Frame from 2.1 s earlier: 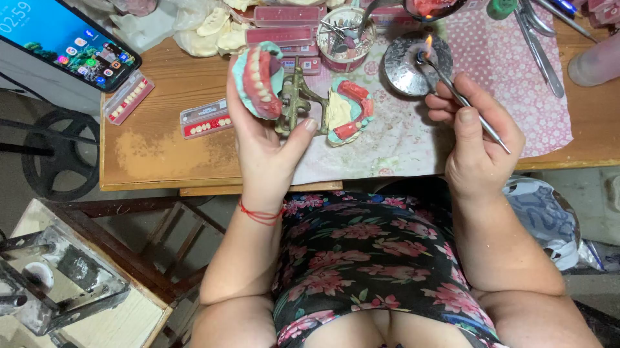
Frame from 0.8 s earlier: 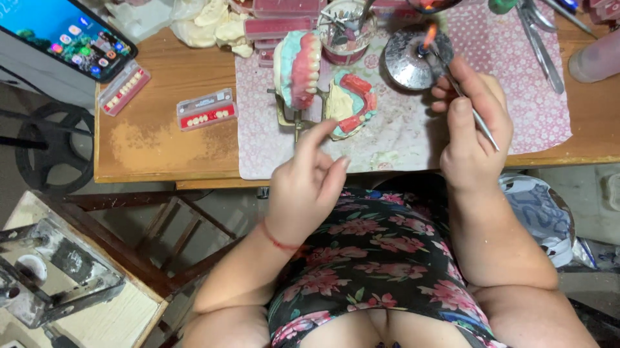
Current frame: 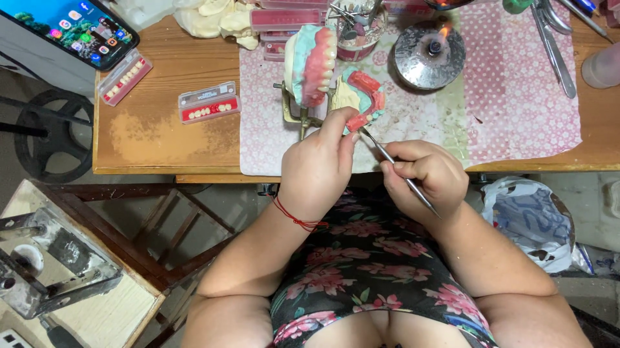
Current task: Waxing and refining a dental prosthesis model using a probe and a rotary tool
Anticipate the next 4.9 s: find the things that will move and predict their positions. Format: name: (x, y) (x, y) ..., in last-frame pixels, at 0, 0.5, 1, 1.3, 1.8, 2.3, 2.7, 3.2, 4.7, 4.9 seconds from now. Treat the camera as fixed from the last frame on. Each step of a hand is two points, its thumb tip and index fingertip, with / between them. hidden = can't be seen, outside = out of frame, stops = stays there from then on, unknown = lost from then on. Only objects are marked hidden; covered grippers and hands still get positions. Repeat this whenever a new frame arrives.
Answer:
metal articulator with wax denture models: (326, 85) (328, 82) (326, 81) (328, 80) (327, 79) (329, 78) (327, 76) (320, 74) (337, 81) (337, 81)
metal wax probe: (397, 169) (388, 167) (417, 146) (403, 168) (389, 168) (437, 146) (379, 96) (373, 86) outside hidden
left hand: (353, 134)/(355, 115) (354, 134)/(355, 114) (351, 134)/(352, 119) (350, 135)/(351, 118) (351, 136)/(352, 119) (351, 136)/(348, 119) (353, 138)/(341, 119) (350, 138)/(340, 120) (348, 153)/(343, 131) (304, 173)/(309, 169)
right hand: (379, 162)/(394, 171) (372, 156)/(381, 168) (381, 139)/(400, 142) (375, 155)/(390, 164) (365, 153)/(378, 164) (401, 114)/(392, 104) (352, 118)/(369, 115) (355, 99)/(365, 106) outside (530, 88)/(516, 85)

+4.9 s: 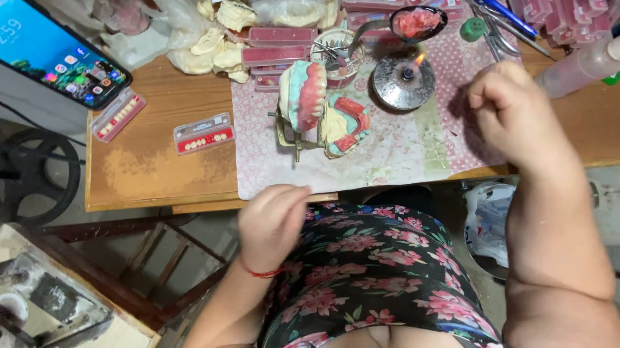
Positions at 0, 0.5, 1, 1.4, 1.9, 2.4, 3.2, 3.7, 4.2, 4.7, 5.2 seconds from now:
clear case of denture teeth on red strip: (117, 115) (117, 115) (117, 115) (111, 115) (145, 170) (172, 145) (93, 287) hidden hidden hidden hidden
clear case of denture molars on red strip: (204, 133) (204, 133) (204, 133) (199, 125) (200, 95) (200, 95) (200, 95) hidden hidden hidden hidden
small artificial tooth: hidden hidden hidden hidden hidden hidden (179, 295) outside hidden hidden hidden
left hand: (302, 196)/(306, 191) (167, 191)/(169, 215) (124, 147)/(130, 121) (91, 148)/(92, 120) (130, 192)/(135, 170) (183, 151)/(173, 155) (162, 332)/(154, 315) outside outside outside outside
right hand: (491, 106)/(480, 104) (469, 98)/(469, 94) (368, 202)/(374, 193) (183, 220)/(173, 153) (190, 221)/(165, 158) (192, 220)/(170, 153) (193, 276)/(195, 271) outside (165, 264)/(166, 257) outside outside/(114, 345)

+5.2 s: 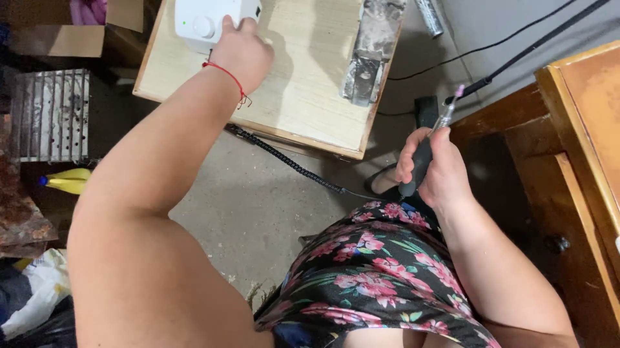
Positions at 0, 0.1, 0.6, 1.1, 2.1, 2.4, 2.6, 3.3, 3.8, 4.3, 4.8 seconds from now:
dark rotary handpiece with pink bur: (426, 150) (429, 156) (414, 176) (420, 179) (426, 179) (427, 179) (427, 178) (426, 176) (424, 177) stops
small artificial tooth: hidden hidden (394, 169) (403, 174) (411, 173) stops
left hand: (242, 64)/(255, 58) (264, 67)/(273, 68) (395, 174)/(394, 160) (406, 178)/(406, 166) (414, 178)/(413, 167) stops
right hand: (438, 131)/(408, 151) (434, 137)/(411, 152) (385, 182)/(402, 179) (395, 186)/(408, 183) (403, 182)/(415, 184) (404, 182)/(416, 184) (404, 182)/(419, 184) (407, 179)/(419, 179) (403, 176)/(414, 185) (406, 173)/(418, 187) (405, 176)/(409, 188)

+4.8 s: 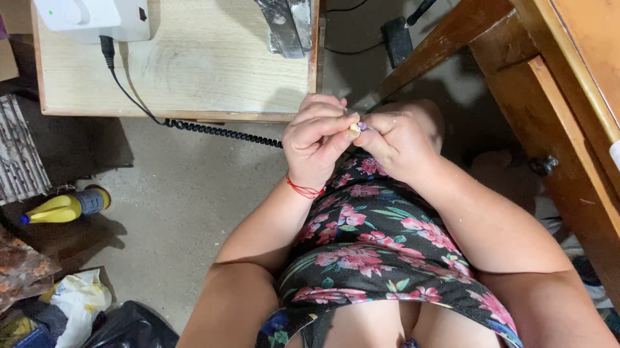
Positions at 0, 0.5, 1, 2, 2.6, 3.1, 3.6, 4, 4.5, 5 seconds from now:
right hand: (355, 130)/(366, 141) (357, 125)/(368, 137) (357, 124)/(372, 129) (358, 127)/(377, 125) (359, 128)/(379, 121) (356, 131)/(376, 129) (356, 130)/(374, 130) (356, 131)/(373, 126) (351, 131)/(369, 134) (355, 125)/(373, 136)

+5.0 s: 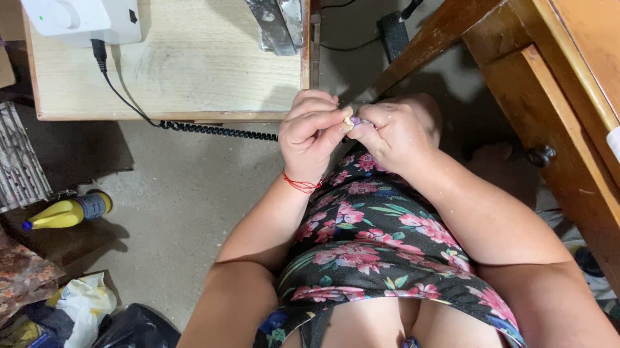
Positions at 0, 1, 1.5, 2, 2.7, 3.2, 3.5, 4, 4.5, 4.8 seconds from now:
dark rotary handpiece with pink bur: (367, 123) (371, 121) (373, 117) (380, 115) (379, 118) (402, 118) (399, 122) (386, 121) (383, 107) (389, 120)
left hand: (353, 123)/(350, 112) (354, 120)/(350, 112) (355, 118)/(350, 109) (358, 118)/(355, 108) (357, 121)/(356, 110) (356, 114)/(354, 104) (355, 119)/(360, 110) (355, 125)/(361, 115) (155, 39)/(152, 39) (117, 46)/(133, 43)
right hand: (347, 122)/(366, 133) (354, 122)/(370, 125) (352, 123)/(372, 117) (352, 122)/(375, 119) (349, 128)/(369, 126) (359, 114)/(358, 112) (355, 118)/(357, 119) (362, 118)/(363, 120) (360, 102)/(371, 97) (350, 98)/(354, 90)

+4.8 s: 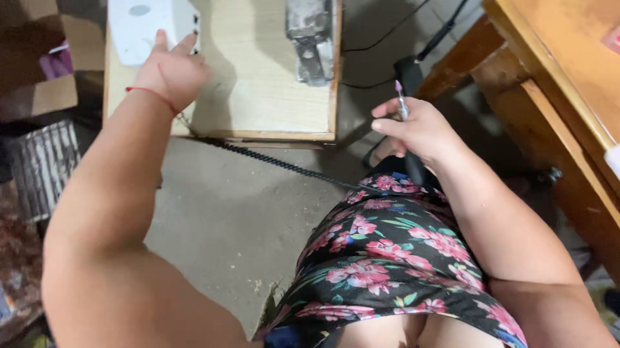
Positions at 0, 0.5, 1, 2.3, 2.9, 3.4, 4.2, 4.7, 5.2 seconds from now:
dark rotary handpiece with pink bur: (408, 135) (432, 121) (246, 78) outside outside hidden hidden hidden hidden
left hand: (184, 80)/(195, 78) (381, 180)/(382, 173) (254, 101)/(252, 98) outside outside outside outside outside outside
right hand: (373, 125)/(376, 119) (367, 117)/(368, 84) (452, 140)/(431, 111) outside outside outside outside outside outside

